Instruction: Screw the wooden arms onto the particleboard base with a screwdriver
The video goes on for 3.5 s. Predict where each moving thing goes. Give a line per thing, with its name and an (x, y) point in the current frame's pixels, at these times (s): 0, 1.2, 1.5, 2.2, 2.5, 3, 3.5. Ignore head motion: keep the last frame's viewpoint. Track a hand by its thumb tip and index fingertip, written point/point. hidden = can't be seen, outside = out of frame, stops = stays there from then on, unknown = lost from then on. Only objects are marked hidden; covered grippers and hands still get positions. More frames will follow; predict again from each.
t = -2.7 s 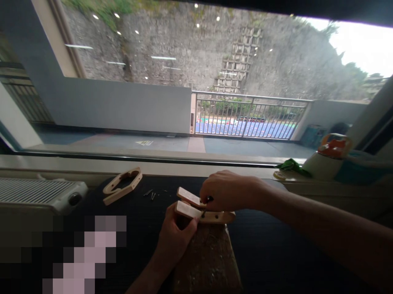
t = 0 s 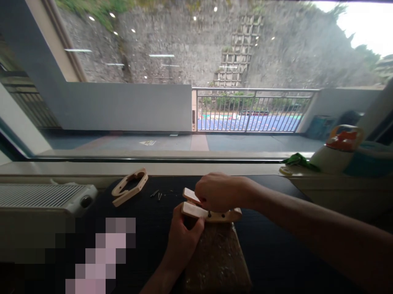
black-handled screwdriver: hidden (210, 205) (214, 205) (244, 208) (245, 205) (258, 199) (264, 196)
curved wooden arm: (122, 182) (122, 182) (122, 182) (122, 182) (122, 182) (124, 183) (123, 157)
left hand: (203, 216)/(196, 206) (203, 216)/(197, 206) (203, 215)/(197, 205) (203, 222)/(200, 206) (205, 218)/(205, 199) (135, 168)/(132, 166) (122, 166)/(125, 167)
right hand: (207, 202)/(207, 205) (215, 202)/(214, 205) (212, 197)/(219, 196) (241, 217)/(230, 206) (241, 213)/(233, 196) (253, 201)/(246, 194) (255, 201)/(252, 196)

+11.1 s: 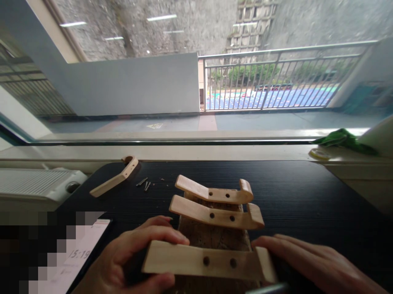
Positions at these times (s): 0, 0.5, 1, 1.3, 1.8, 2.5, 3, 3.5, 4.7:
black-handled screwdriver: hidden hidden (271, 264) (263, 258) (259, 251) (257, 244) (257, 244) (256, 245) (257, 251)
curved wooden arm: (211, 272) (211, 253) (210, 256) (210, 259) (210, 262) (209, 251) (209, 248) (210, 251) (213, 256)
small metal screw: hidden hidden hidden hidden hidden hidden hidden (136, 187) (204, 268)

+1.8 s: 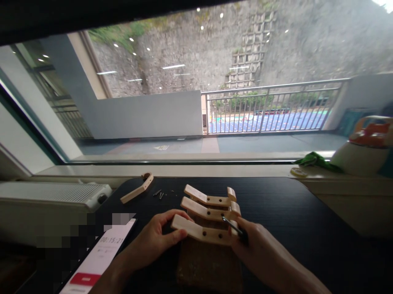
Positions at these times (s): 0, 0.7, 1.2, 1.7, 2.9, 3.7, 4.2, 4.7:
curved wooden arm: (206, 234) (206, 235) (206, 234) (207, 234) (208, 234) (215, 234) stops
small metal screw: hidden hidden hidden (153, 196) (201, 225) hidden hidden hidden
left hand: (188, 230)/(191, 223) (149, 189)/(150, 192) (157, 194)/(156, 190) (154, 189)/(152, 188) (196, 218)/(197, 226) unknown
right hand: (233, 232)/(226, 237) (230, 232)/(226, 236) (230, 233)/(227, 238) (232, 234)/(226, 236) (233, 233)/(225, 233) (232, 235)/(225, 231) (234, 237)/(226, 233) (236, 239)/(224, 226)

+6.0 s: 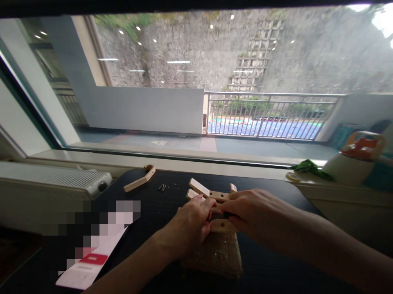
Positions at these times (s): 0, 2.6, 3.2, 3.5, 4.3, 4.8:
black-handled screwdriver: (225, 214) hidden (213, 209) (212, 205) (212, 205) (209, 203)
left hand: (207, 221)/(215, 212) (212, 220)/(209, 226) stops

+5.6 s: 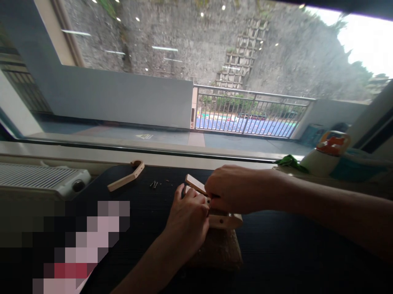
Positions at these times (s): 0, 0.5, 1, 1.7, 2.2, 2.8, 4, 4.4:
right hand: (217, 203)/(222, 206) (218, 203)/(222, 207) (225, 202)/(224, 207) (224, 205)/(221, 207) (218, 202)/(224, 207) (223, 200)/(225, 206) (225, 204)/(224, 207) (216, 207)/(223, 210)

